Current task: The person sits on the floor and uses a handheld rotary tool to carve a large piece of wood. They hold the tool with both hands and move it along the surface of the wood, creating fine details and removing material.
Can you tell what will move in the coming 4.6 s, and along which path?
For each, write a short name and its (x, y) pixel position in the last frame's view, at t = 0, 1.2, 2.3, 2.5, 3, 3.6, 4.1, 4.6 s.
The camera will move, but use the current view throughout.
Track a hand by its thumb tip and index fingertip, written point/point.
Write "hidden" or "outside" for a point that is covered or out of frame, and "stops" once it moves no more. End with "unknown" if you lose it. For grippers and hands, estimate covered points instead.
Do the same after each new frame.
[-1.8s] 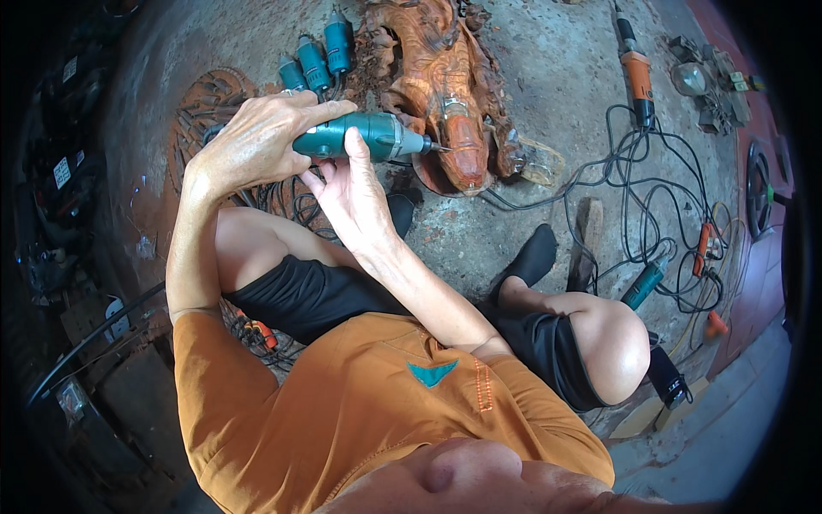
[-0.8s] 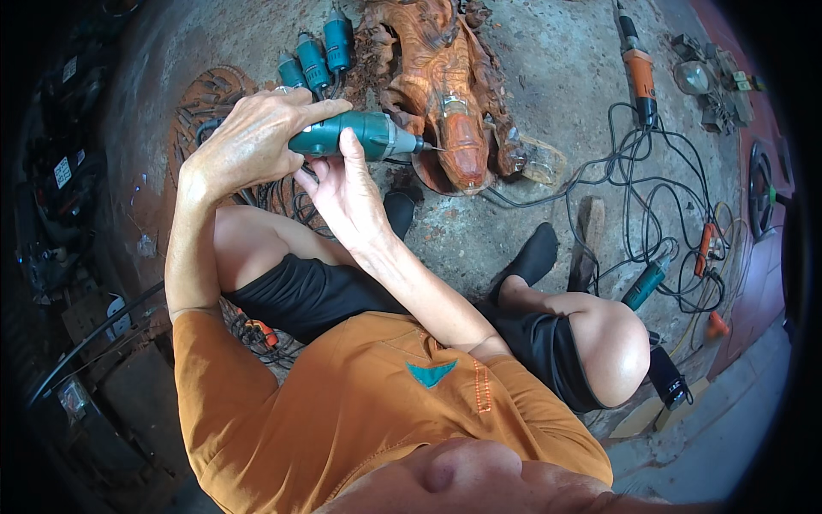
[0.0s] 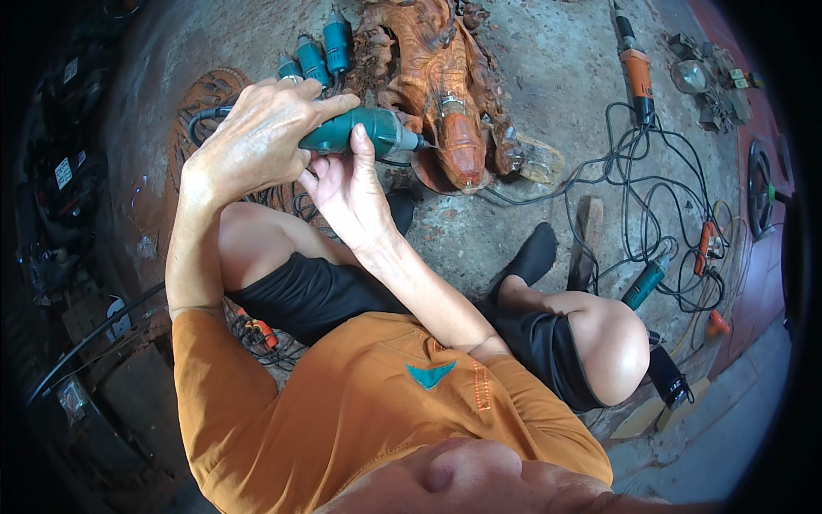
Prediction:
teal handheld rotary tool: (356, 132) (356, 133) (408, 110) (421, 107) (419, 106) (393, 112) (407, 106) (401, 111)
left hand: (296, 140)/(349, 95) (293, 146)/(344, 98) (336, 109)/(412, 66) (347, 101)/(422, 63) (355, 100)/(431, 66) (321, 110)/(397, 70) (339, 108)/(412, 66) (333, 114)/(405, 69)
right hand: (362, 126)/(325, 110) (359, 128)/(326, 112) (420, 100)/(352, 76) unknown

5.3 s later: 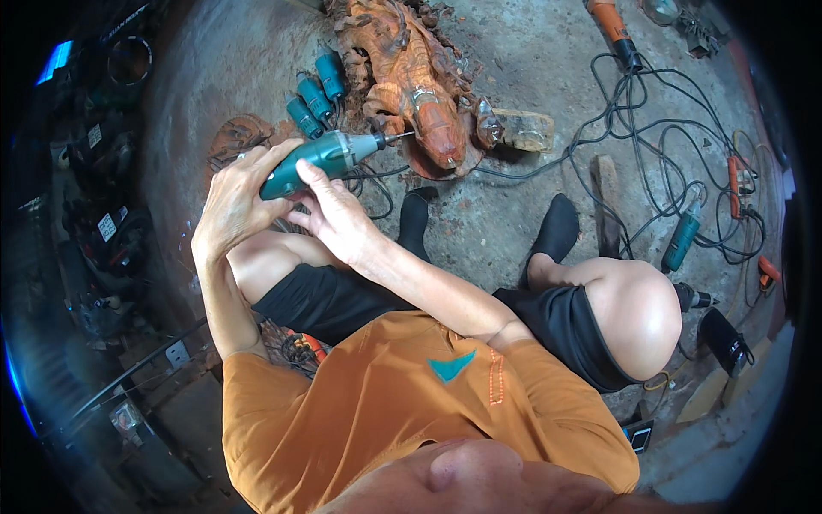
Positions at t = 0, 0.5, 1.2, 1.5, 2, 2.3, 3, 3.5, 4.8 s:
teal handheld rotary tool: (321, 159) (321, 201) (352, 198) (357, 201) (357, 196) (356, 193) (354, 185) (354, 178) (360, 187)
left hand: (286, 203)/(298, 143) (302, 248)/(302, 191) (333, 242)/(332, 191) (340, 241)/(338, 191) (340, 239)/(340, 189) (340, 235)/(338, 187) (341, 226)/(335, 181) (345, 217)/(337, 173) (345, 230)/(344, 183)
right hand: (306, 162)/(292, 163) (306, 203)/(304, 205) (341, 194)/(338, 199) (345, 195)/(344, 199) (345, 192)/(345, 193) (344, 188)/(344, 190) (344, 180)/(344, 183) (344, 174)/(343, 177) (348, 185)/(351, 185)

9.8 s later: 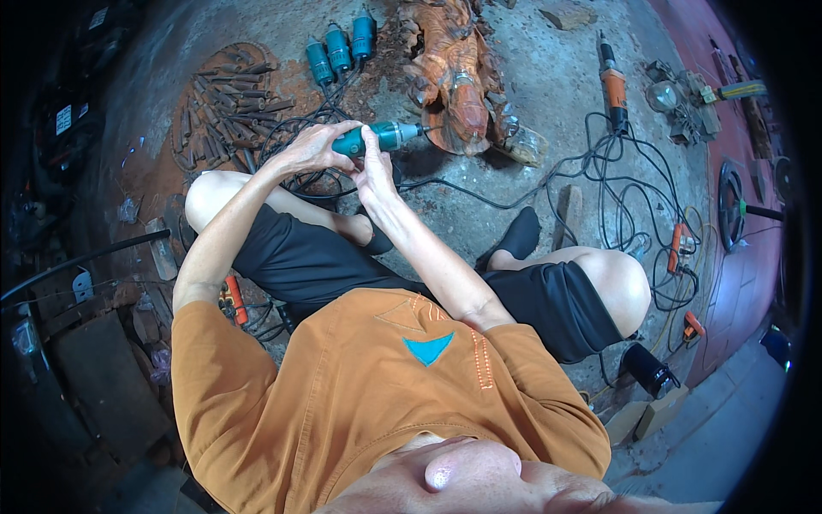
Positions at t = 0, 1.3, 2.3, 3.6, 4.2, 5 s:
right hand: (367, 128)/(362, 134) (371, 126)/(364, 134) (376, 117)/(366, 124) (379, 116)/(366, 123) stops

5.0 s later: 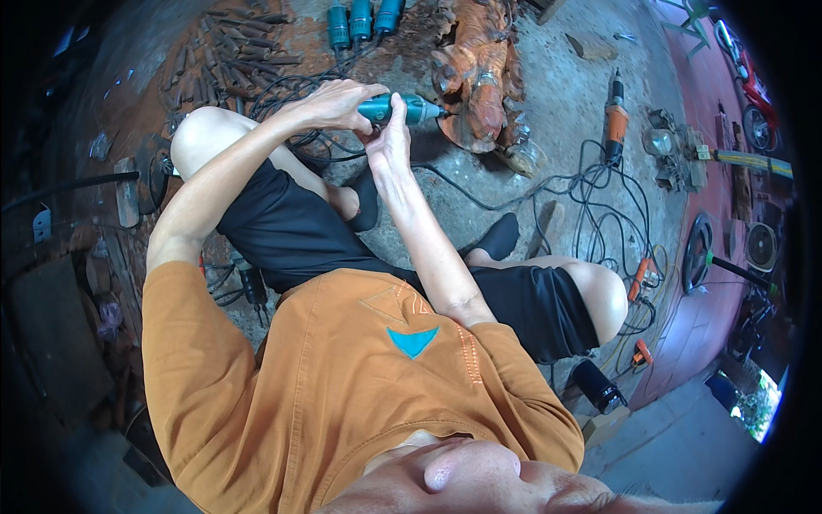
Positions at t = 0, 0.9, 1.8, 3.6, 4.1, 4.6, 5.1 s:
teal handheld rotary tool: (397, 109) (396, 119) (396, 123) (378, 107) (400, 89) (403, 89) (385, 103)
left hand: (365, 130)/(383, 89) (359, 143)/(384, 103) (359, 143)/(386, 104) (326, 112)/(343, 90) (347, 111)/(364, 76) (346, 109)/(360, 79) (350, 145)/(378, 82)
right hand: (400, 95)/(381, 100) (400, 105)/(380, 112) (400, 109)/(380, 115) (394, 94)/(382, 99) (429, 78)/(409, 79) (425, 78)/(404, 81) (386, 93)/(373, 96)

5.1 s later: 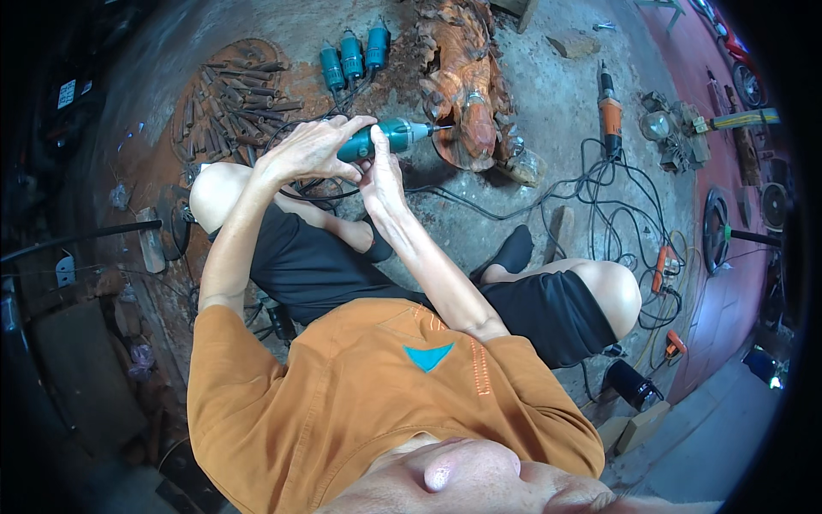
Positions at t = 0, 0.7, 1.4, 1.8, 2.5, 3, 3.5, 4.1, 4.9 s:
left hand: (355, 180)/(372, 118) (342, 164)/(378, 122) (340, 164)/(369, 123) (345, 161)/(372, 119) (350, 159)/(374, 118) (344, 168)/(373, 125) (341, 177)/(372, 135) (343, 170)/(370, 126) (337, 173)/(364, 130)
right hand: (381, 128)/(371, 131) (376, 132)/(356, 136) (371, 131)/(352, 137) (372, 127)/(354, 134) (376, 124)/(360, 130) (370, 132)/(358, 139) (367, 142)/(358, 150) (368, 133)/(357, 140) (363, 138)/(351, 145)

